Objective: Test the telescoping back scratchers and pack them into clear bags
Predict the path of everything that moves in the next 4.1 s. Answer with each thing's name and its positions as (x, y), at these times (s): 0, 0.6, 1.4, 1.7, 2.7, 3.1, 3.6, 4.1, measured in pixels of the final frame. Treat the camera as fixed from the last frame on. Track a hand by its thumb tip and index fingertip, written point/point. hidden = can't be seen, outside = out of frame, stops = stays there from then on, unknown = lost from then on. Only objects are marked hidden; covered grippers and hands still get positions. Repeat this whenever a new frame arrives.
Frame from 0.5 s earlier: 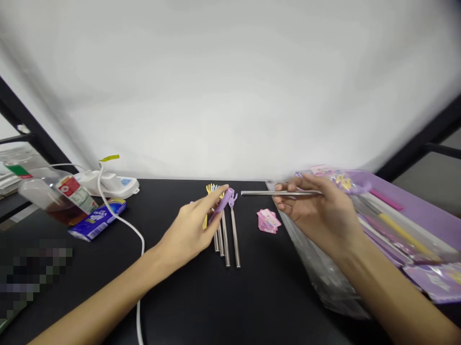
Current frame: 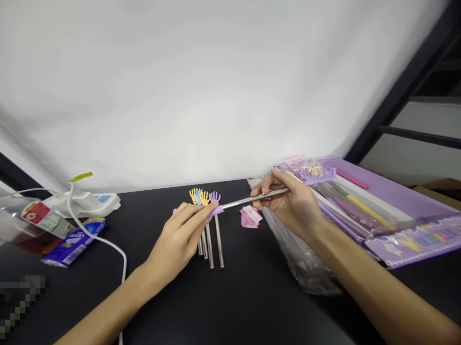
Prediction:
purple-claw telescoping back scratcher: (277, 192) (262, 211) (234, 197) (234, 204) (263, 174) (254, 191) (247, 190) (249, 191)
purple handle grip: (210, 214) (208, 226) (188, 210) (190, 213) (257, 225) (239, 231) stops
left hand: (205, 221)/(220, 204) (215, 229)/(223, 224) (190, 212)/(195, 207) (196, 214)/(198, 218) (201, 212)/(210, 206) (204, 219)/(214, 213) stops
right hand: (270, 167)/(266, 193) (253, 184)/(254, 214) (249, 194)/(256, 201) (247, 203)/(244, 208) (264, 125)/(270, 149) (238, 142)/(267, 185) (223, 155)/(252, 185) (228, 159)/(255, 187)

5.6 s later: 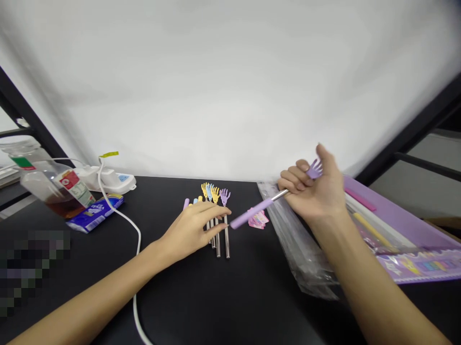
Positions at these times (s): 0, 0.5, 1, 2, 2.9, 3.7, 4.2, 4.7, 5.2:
purple-claw telescoping back scratcher: (281, 194) (269, 199) (272, 199) (270, 194) (244, 186) (237, 188) (234, 188) (235, 192) (251, 189)
purple handle grip: (251, 213) (258, 225) (259, 225) (234, 212) hidden (139, 197) (131, 197) (137, 192) (168, 195)
left hand: (225, 224)/(230, 216) (223, 220)/(229, 217) (223, 218)/(229, 214) (228, 218)/(238, 206) (212, 202)/(215, 196) (206, 194)/(203, 193) (207, 193)/(213, 191) (213, 197)/(217, 194) (213, 197)/(213, 194)
right hand: (321, 139)/(312, 169) (253, 152)/(280, 182) (253, 155)/(275, 182) (310, 147)/(289, 175) (264, 172)/(265, 180) (312, 160)/(303, 181) (325, 159)/(308, 180) (294, 173)/(279, 194) (310, 170)/(293, 184)

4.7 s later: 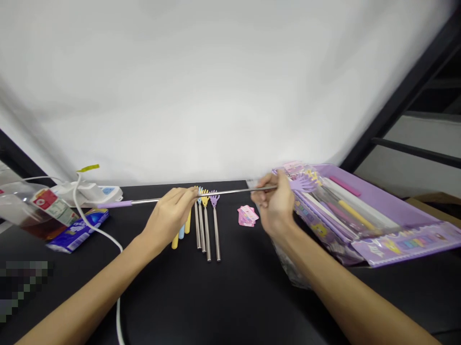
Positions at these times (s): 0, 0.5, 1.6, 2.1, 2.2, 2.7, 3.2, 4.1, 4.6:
purple-claw telescoping back scratcher: (220, 194) (236, 189) (223, 208) (244, 184) (258, 179) (260, 178) (254, 171) (237, 172) (245, 165)
purple handle grip: (115, 205) (151, 205) hidden (200, 194) (185, 188) hidden hidden hidden hidden
left hand: (198, 201)/(203, 197) (199, 201)/(199, 198) (218, 213)/(215, 215) (196, 199)/(192, 198) (182, 191)/(179, 193) (202, 182)/(202, 178) (167, 167)/(169, 167) (188, 175)/(187, 177) (170, 161)/(172, 162)
right hand: (276, 169)/(263, 191) (292, 164)/(276, 180) (233, 177)/(217, 198) (294, 150)/(270, 170) (331, 155)/(310, 160) (331, 162)/(315, 166) (367, 161)/(346, 165) (300, 153)/(277, 156) (344, 158)/(318, 153)

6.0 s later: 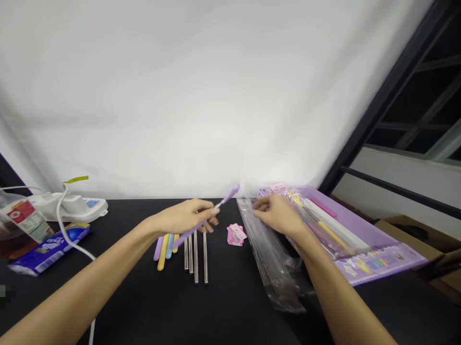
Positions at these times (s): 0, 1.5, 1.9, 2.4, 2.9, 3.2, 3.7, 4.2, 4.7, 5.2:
purple-claw telescoping back scratcher: (217, 206) (259, 202) (262, 204) (229, 224) (232, 221) (230, 230) (232, 229) (232, 220) (226, 217) (220, 223)
purple handle grip: (187, 234) (256, 241) (264, 238) hidden hidden hidden hidden hidden hidden (246, 256)
clear plastic bag: (265, 249) (207, 224) (215, 199) (203, 195) (200, 196) (204, 196) (204, 197) (203, 200) (200, 197) (189, 197)
left hand: (223, 212)/(217, 225) (221, 212)/(213, 205) (214, 223)/(227, 219) (210, 225)/(218, 186) (209, 227)/(220, 185) (198, 222)/(225, 193) (199, 224)/(223, 192) (210, 222)/(218, 186) (210, 191)/(213, 184) (210, 188)/(211, 183)
right hand: (256, 215)/(252, 214) (240, 195)/(245, 192) (254, 185)/(252, 184) (230, 231)/(227, 227) (231, 226)/(227, 222) (230, 236)/(226, 231) (230, 235)/(226, 233) (231, 224)/(226, 220) (217, 218)/(227, 218) (210, 221)/(226, 223)

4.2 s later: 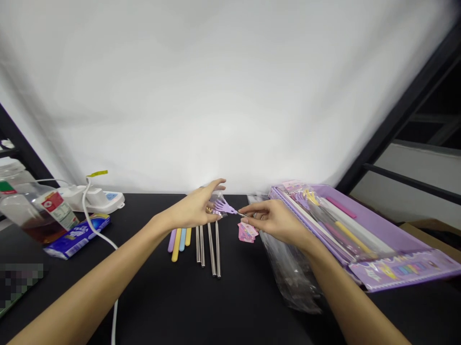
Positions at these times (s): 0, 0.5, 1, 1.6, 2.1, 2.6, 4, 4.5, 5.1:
purple-claw telescoping back scratcher: (243, 216) (238, 212) (232, 218) (210, 194) (219, 178) (223, 176) (208, 189) (214, 186) (212, 224)
purple handle grip: hidden hidden (259, 252) (229, 213) (231, 202) (230, 201) (220, 206) (224, 210) (227, 250)
clear plastic bag: (215, 195) (212, 191) (201, 191) (190, 177) (219, 179) (224, 185) (208, 192) (213, 184) (215, 227)
left hand: (222, 216)/(230, 181) (222, 186)/(225, 179) (222, 183)/(223, 178) (205, 177)/(205, 167) (242, 202)/(244, 201) (234, 198)/(242, 224) (221, 191)/(216, 191) (229, 229)/(235, 192) (200, 173)/(201, 170)
right hand: (243, 219)/(238, 215) (229, 213)/(239, 213) (223, 215)/(238, 218) (233, 232)/(229, 211) (234, 222)/(248, 210) (231, 224)/(233, 195) (230, 221)/(230, 220) (227, 231)/(236, 225) (242, 268)/(251, 264)

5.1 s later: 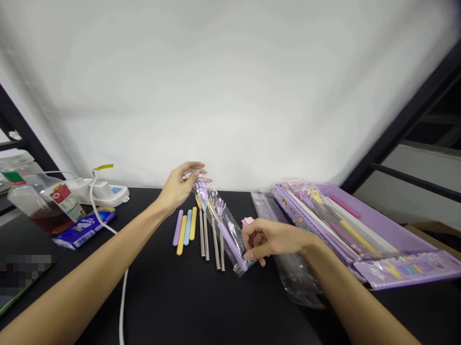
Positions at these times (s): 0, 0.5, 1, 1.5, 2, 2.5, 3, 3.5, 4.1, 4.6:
purple-claw telescoping back scratcher: (218, 219) (230, 234) (234, 232) (236, 251) (237, 273) (233, 271) (232, 271) (231, 271) (232, 282) (231, 283)
purple handle grip: (232, 245) (242, 265) (243, 262) (245, 289) (239, 313) (236, 311) (235, 311) (234, 311) (231, 320) (228, 321)
clear plastic bag: (220, 222) (232, 232) (236, 234) (243, 264) (242, 275) (238, 273) (237, 273) (237, 273) (237, 279) (235, 280)
small pink label card: hidden hidden hidden hidden (251, 227) (249, 225) (248, 226) (254, 217) (246, 201) (246, 207)
left hand: (206, 169)/(206, 166) (218, 178)/(205, 168) (229, 190)/(225, 178) (231, 204)/(223, 164) (238, 228)/(238, 187) (235, 228)/(236, 185) (235, 229)/(234, 186) (235, 227)/(235, 184) (240, 238)/(242, 187) (240, 241)/(240, 188)
right hand: (247, 263)/(255, 259) (253, 278)/(265, 268) (251, 281)/(262, 268) (247, 229)/(249, 229) (253, 236)/(245, 219) (253, 235)/(243, 218) (250, 237)/(240, 217) (252, 216)/(257, 210) (257, 200)/(247, 196) (253, 202)/(245, 198)

